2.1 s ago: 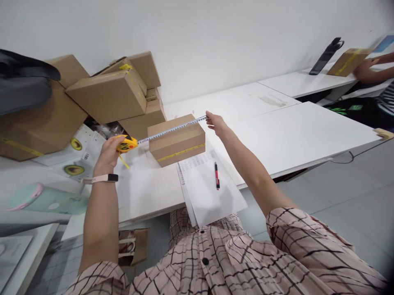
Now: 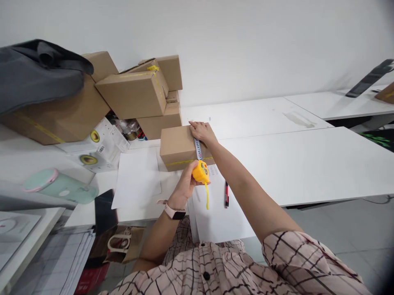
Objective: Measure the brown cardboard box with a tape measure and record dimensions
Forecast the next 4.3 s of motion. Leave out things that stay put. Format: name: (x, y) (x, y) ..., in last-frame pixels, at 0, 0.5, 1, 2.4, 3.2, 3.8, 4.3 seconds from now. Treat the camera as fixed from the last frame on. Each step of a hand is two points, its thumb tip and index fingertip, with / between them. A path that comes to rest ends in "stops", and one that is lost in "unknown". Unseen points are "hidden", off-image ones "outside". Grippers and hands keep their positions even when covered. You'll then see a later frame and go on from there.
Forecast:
yellow tape measure: (201, 172) (199, 166) (203, 174) (164, 165) (203, 178) (205, 184) (207, 183)
small brown cardboard box with yellow tape: (186, 147) (186, 147) (186, 147) (189, 145) (190, 135) stops
left hand: (200, 161)/(203, 165) (198, 153)/(200, 158) (199, 162)/(204, 166) (161, 159)/(161, 156) (206, 175)/(204, 170) (209, 180)/(207, 175) (211, 182)/(208, 175)
right hand: (192, 126)/(189, 123) (195, 127)/(190, 125) (193, 128)/(190, 126) (213, 136)/(213, 130) (207, 113)/(202, 116) (200, 112)/(203, 118) (200, 112)/(203, 116)

